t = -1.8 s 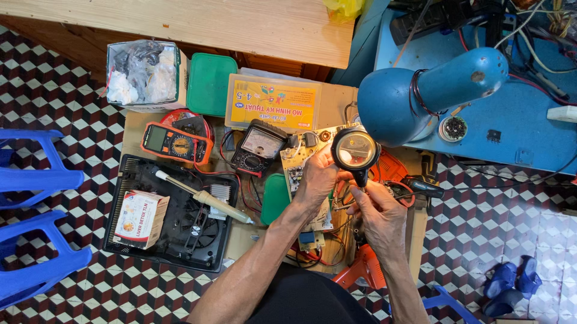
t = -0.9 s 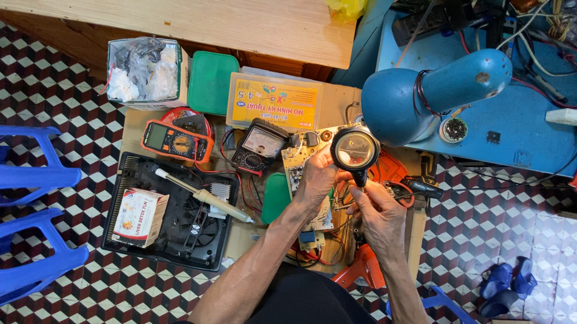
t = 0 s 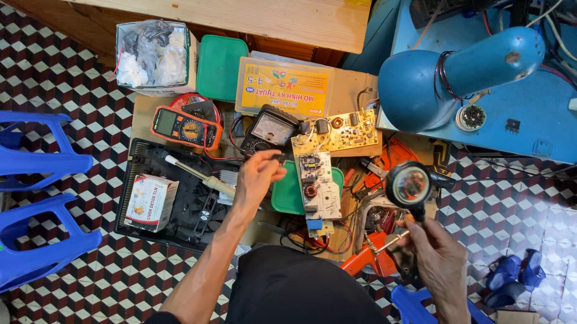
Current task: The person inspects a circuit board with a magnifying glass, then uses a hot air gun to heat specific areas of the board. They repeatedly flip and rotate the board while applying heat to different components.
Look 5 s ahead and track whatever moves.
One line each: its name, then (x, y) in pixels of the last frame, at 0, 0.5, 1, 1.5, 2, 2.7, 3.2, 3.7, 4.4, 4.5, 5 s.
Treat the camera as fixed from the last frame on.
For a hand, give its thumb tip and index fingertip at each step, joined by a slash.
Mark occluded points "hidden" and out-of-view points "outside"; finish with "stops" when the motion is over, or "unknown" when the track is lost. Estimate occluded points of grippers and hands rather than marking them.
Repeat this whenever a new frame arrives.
black magnifying glass with clamp stand: (409, 186) (521, 234) (557, 262) (549, 258) (561, 259) (480, 192) (409, 157) (402, 151) stops
small black chip: (280, 158) (293, 174) (304, 187) stops
small black chip: (512, 125) (512, 125) (512, 125) (513, 149) (514, 179) hidden hidden hidden hidden hidden (398, 156)
left hand: (275, 163)/(279, 156) (301, 191)/(290, 178) (538, 198)/(539, 190) (532, 152)/(539, 146) (574, 196)/(553, 177) (387, 156)/(381, 142) (394, 161)/(394, 145) (399, 164)/(400, 141) (398, 160)/(400, 137) (396, 160)/(399, 138) (397, 153)/(400, 139)
right hand: (412, 225)/(405, 219) (489, 265)/(476, 260) (521, 283)/(503, 278) (520, 275)/(508, 272) (528, 279)/(520, 274) (465, 229)/(453, 223) (410, 198)/(400, 200) (403, 190)/(398, 183) (399, 185)/(394, 182) (399, 185)/(394, 181) (398, 187)/(393, 187)

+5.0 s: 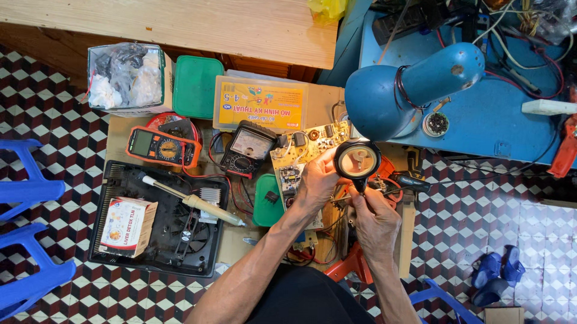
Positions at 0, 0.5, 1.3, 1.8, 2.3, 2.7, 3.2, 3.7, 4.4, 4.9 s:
small black chip: (357, 162) (356, 169) (359, 171) (355, 174) (355, 172) (356, 171) (358, 169) stops
left hand: (349, 161)/(353, 146) (347, 166)/(354, 158) (352, 171)/(352, 151) (347, 169)/(349, 150) (347, 170)/(350, 150) (348, 170)/(352, 153) (348, 172)/(350, 153) (349, 168)/(355, 161) (350, 169)/(353, 152) (349, 169)/(351, 150)
right hand: (353, 194)/(349, 194) (350, 203)/(347, 196) (354, 205)/(351, 201) (353, 203)/(350, 197) (352, 207)/(349, 200) (352, 205)/(348, 201) (354, 205)/(351, 198) (356, 204)/(353, 196) (354, 204)/(351, 197) (352, 202)/(350, 192)

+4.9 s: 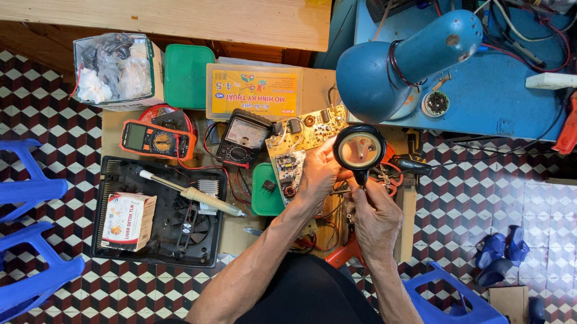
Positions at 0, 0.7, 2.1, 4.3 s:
black magnifying glass with clamp stand: (359, 148) (361, 148) (365, 148) (517, 113)
left hand: (349, 152)/(349, 133) (350, 152)/(348, 132) (351, 153)/(351, 135) (271, 198)/(259, 182)
right hand: (352, 187)/(350, 177) (353, 187)/(349, 180) (357, 188)/(353, 181) (497, 186)/(516, 175)

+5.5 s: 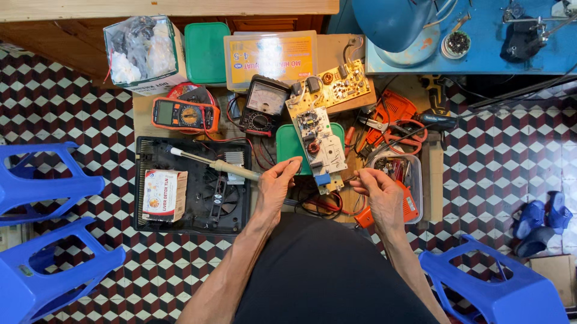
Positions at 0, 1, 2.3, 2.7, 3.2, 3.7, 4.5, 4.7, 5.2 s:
long white and tan circuit board: (320, 148) (320, 148) (320, 148) (320, 148) (319, 141) (328, 144) (314, 149) (310, 147) (286, 128)
left hand: (296, 165)/(300, 161) (332, 173)/(341, 165) (320, 164)/(325, 158) (327, 173)/(328, 167) (282, 157)/(291, 167) (279, 84)/(279, 86) (288, 105)/(290, 114) (285, 105)/(287, 121) (244, 111)/(259, 124)
right hand: (366, 172)/(357, 171) (344, 169)/(341, 166) (351, 169)/(338, 167) (343, 173)/(335, 173) (331, 148)/(336, 143) (359, 143)/(353, 143) (331, 145)/(326, 143) (331, 145)/(324, 147) (304, 111)/(302, 119)

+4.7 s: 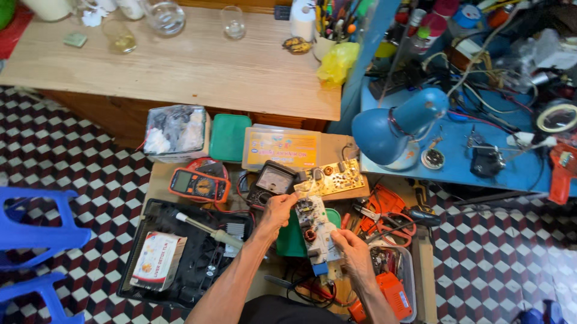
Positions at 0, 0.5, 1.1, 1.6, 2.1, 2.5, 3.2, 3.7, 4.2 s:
long white and tan circuit board: (316, 232) (298, 217) (164, 135) (169, 124) (174, 129) stops
yellow circuit board with copper coil: (332, 179) (332, 179) (332, 179) (332, 179) (332, 179) (330, 180) (343, 206) (334, 227) (330, 222)
left hand: (296, 193)/(296, 206) (267, 200)/(277, 211) (166, 142)/(162, 147) (168, 132)/(167, 145) (315, 207)/(314, 199) (310, 183)/(307, 165) (329, 213)/(320, 206) (321, 225)/(323, 230) (325, 224)/(333, 227)
right hand: (335, 233)/(329, 233) (316, 204)/(313, 209) (280, 199)/(284, 190) (341, 222)/(336, 224) (328, 213)/(320, 211) (353, 245)/(348, 243) (354, 227)/(346, 234) (347, 238)/(347, 246) (360, 241)/(353, 235)

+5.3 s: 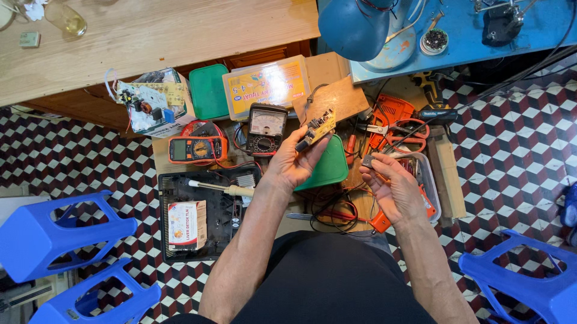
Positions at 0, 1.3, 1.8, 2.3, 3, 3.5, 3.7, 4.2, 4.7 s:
small black chip: (368, 161) (328, 155) (317, 151) (319, 150) (324, 153) stops
yellow circuit board with copper coil: (316, 130) (322, 139) (316, 142) (319, 138) stops
left hand: (303, 125)/(318, 128) (317, 150)/(326, 146) (307, 151)/(314, 148) (314, 159)/(304, 144) (328, 160)/(322, 145) stops
right hand: (377, 162)/(373, 155) (333, 152)/(334, 147) (340, 151)/(334, 155) stops

